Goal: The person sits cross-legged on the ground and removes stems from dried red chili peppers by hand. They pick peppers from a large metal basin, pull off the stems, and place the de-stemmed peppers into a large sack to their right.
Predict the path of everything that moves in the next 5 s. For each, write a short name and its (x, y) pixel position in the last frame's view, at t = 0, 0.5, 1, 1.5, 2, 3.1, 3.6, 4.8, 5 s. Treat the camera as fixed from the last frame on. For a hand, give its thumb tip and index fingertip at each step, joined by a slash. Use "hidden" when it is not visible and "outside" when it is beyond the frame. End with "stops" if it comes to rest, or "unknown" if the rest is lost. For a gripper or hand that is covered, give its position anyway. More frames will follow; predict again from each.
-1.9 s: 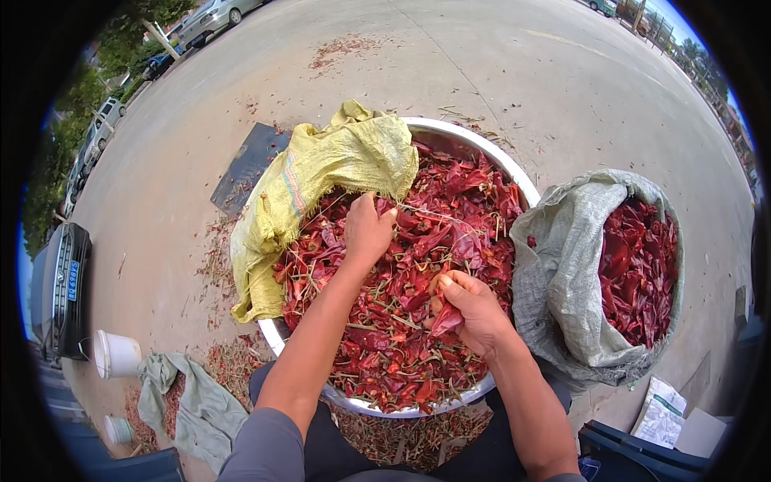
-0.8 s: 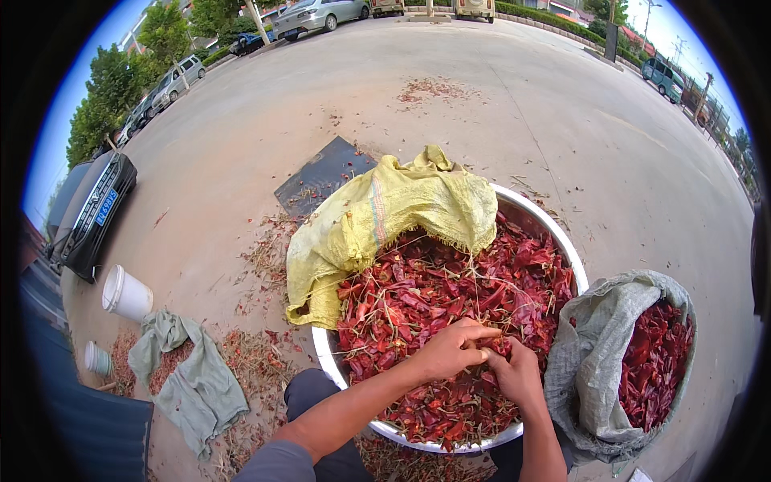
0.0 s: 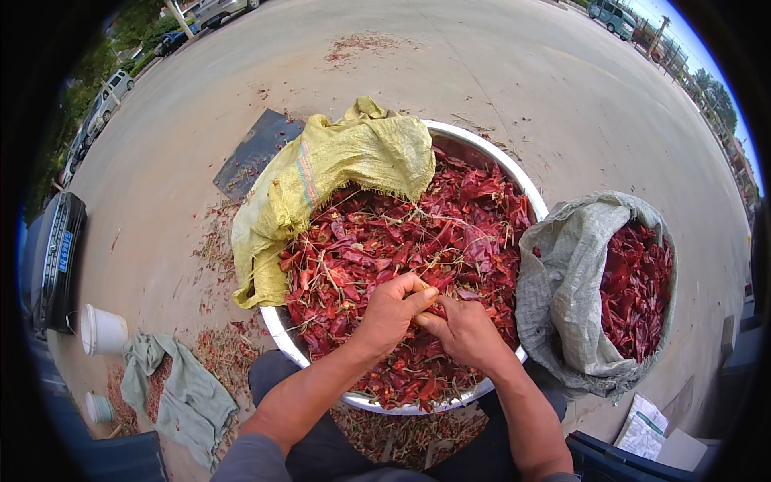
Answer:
handful of dried red chili peppers: (436, 310) (457, 293) (477, 276) (472, 284) (525, 276) (445, 300) (453, 329) (494, 448) (491, 445)
left hand: (432, 288)/(431, 299) (391, 208)/(391, 218) (414, 280)/(424, 265) (432, 311)/(430, 283) (259, 198)/(252, 208) (435, 293)/(434, 282) (435, 304)/(438, 310) (438, 336)/(431, 332) (431, 330)/(427, 325)
right hand: (418, 320)/(438, 316) (392, 353)/(421, 349) (466, 274)/(458, 279) (453, 288)/(454, 289) (513, 266)/(513, 275) (430, 305)/(444, 295) (434, 339)/(451, 334) (502, 434)/(490, 433) (500, 431)/(491, 426)

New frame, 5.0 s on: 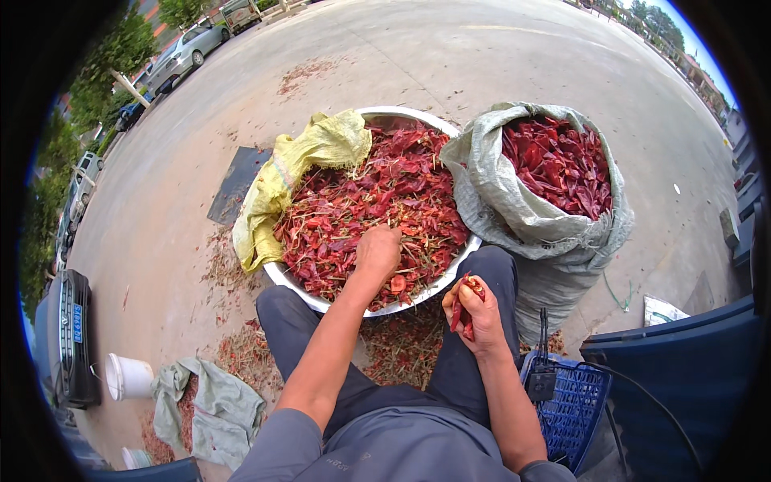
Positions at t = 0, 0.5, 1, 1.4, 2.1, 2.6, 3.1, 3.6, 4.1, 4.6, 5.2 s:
handful of dried red chili peppers: (465, 306) (468, 306) (477, 307) (472, 307) (429, 307) (424, 291) (443, 289) (429, 297) (422, 307) (422, 310) (429, 308)
dried red chili pepper: hidden hidden hidden (402, 283) (395, 290) (393, 281) (412, 307) (405, 284) (402, 296) (402, 297) (397, 307)
left hand: (397, 245)/(392, 241) (388, 236)/(391, 227) (394, 221)/(387, 218) (407, 289)/(394, 274) (388, 281)/(384, 276) (397, 286)/(393, 281) (409, 316)/(408, 306) (401, 289)/(402, 282) (394, 294)/(393, 287) (394, 300)/(393, 293) (390, 300)/(390, 304)
right hand: (464, 287)/(457, 288) (460, 291)/(457, 283) (465, 294)/(462, 288) (464, 289)/(459, 289) (412, 299)/(420, 293) (413, 278)/(419, 269) (437, 275)/(434, 265) (418, 287)/(420, 279) (410, 296)/(409, 292) (410, 299)/(408, 293) (423, 293)/(421, 291)

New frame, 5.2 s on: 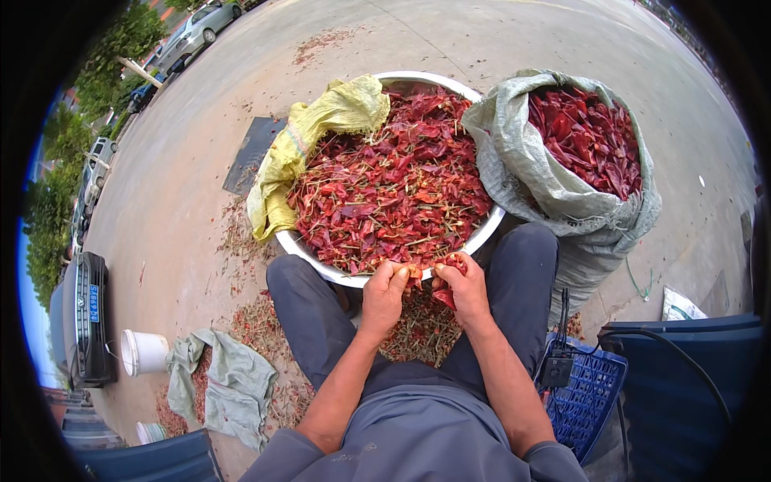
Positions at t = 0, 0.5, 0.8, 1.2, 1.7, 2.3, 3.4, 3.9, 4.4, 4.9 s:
handful of dried red chili peppers: (447, 282) (436, 288) (432, 291) (486, 284) (475, 281) (443, 283) (436, 317) (434, 309) (439, 315) (439, 320)
dried red chili pepper: (413, 280) (410, 284) (412, 281) (428, 300) hidden hidden hidden hidden hidden hidden
left hand: (406, 271)/(405, 275) (403, 275)/(402, 281) (404, 276)/(405, 284) (422, 305)/(422, 298) (407, 215)/(405, 208) (423, 278)/(424, 270) (401, 279)/(399, 272) (403, 287)/(399, 283) (418, 294)/(412, 287) (420, 294)/(414, 282)
right hand: (441, 266)/(439, 263) (420, 279)/(422, 274) (414, 285)/(421, 279) (493, 247)/(483, 258) (477, 250)/(469, 253) (432, 262)/(428, 254) (425, 309)/(419, 309) (416, 303)/(418, 286) (426, 298)/(422, 296) (436, 294)/(429, 296)

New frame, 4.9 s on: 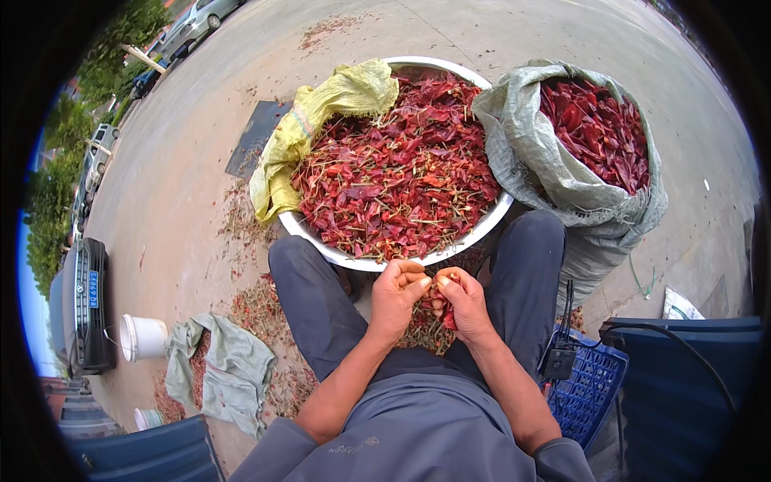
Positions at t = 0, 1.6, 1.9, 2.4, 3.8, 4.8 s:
handful of dried red chili peppers: (445, 306) (443, 297) (594, 189) hidden hidden hidden
left hand: (426, 279)/(419, 266) (407, 270)/(412, 274) (416, 284)/(418, 288) (424, 330)/(429, 318) (368, 189)/(361, 179) (414, 253)/(413, 242)
right hand: (442, 279)/(435, 281) (426, 304)/(431, 294) (581, 166)/(591, 162) (472, 144)/(473, 137) (460, 219)/(462, 212) (423, 252)/(418, 251)

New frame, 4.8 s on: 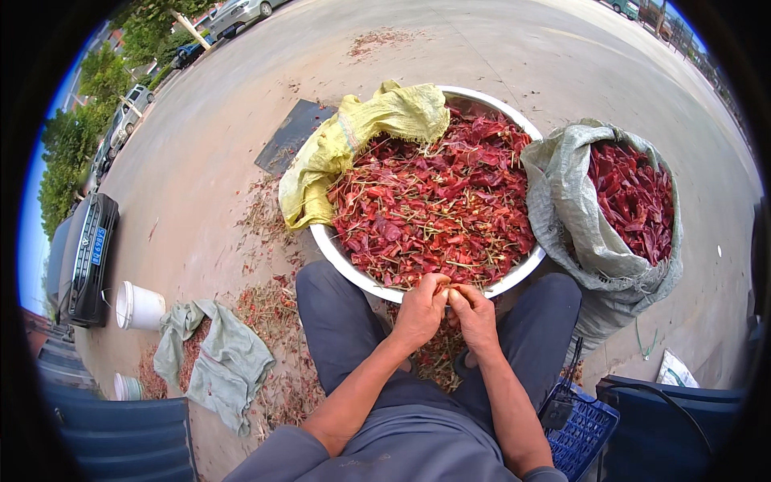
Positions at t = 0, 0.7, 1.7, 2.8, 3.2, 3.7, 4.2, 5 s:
small bunch of dried red chili peppers: (448, 289) (464, 285) (430, 345) (441, 354) (450, 337) (449, 331) (454, 324) (458, 332)
dried red chili pepper: hidden hidden hidden hidden hidden hidden (414, 248) (442, 322)
left hand: (443, 292)/(443, 280) (385, 241)/(394, 229) (428, 334)/(419, 339) (421, 336)/(420, 327) (408, 246)/(409, 241) (430, 266)/(425, 253) (416, 253)/(417, 256) (448, 336)/(451, 329)
right hand: (452, 293)/(446, 290) (472, 269)/(464, 268) (413, 356)/(425, 350) (431, 355)/(433, 350) (442, 335)/(440, 342) (439, 330)/(438, 338) (445, 323)/(441, 330) (443, 334)/(439, 318)

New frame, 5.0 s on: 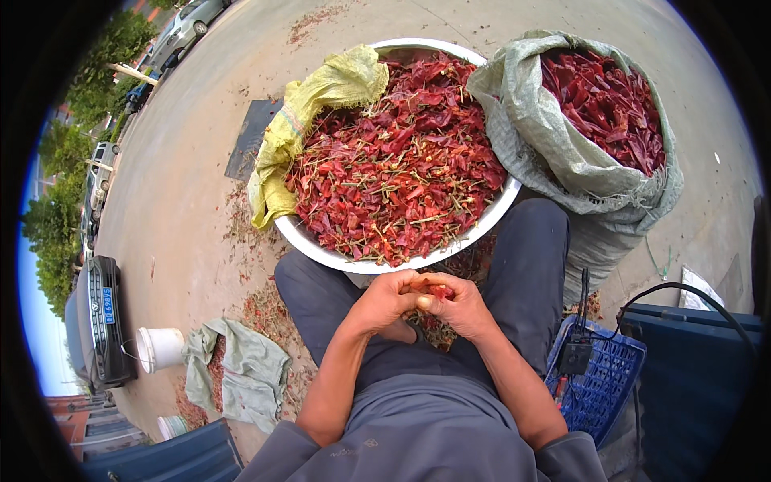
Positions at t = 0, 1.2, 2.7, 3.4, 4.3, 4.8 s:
small bunch of dried red chili peppers: (438, 292) (446, 276) (451, 262) (462, 265) (458, 272) (449, 278)
dried red chili pepper: (420, 284) (428, 260) (426, 259) (441, 258) hidden hidden
left hand: (430, 298)/(433, 289) (427, 283)/(435, 265) (408, 256)/(411, 252) (439, 265)/(443, 259) (424, 258)/(425, 249) (407, 197)/(403, 192)
right hand: (421, 297)/(416, 281) (432, 272)/(428, 271) (447, 245)/(440, 240) (465, 248)/(456, 242) (456, 249)/(447, 252) (446, 256)/(439, 254)

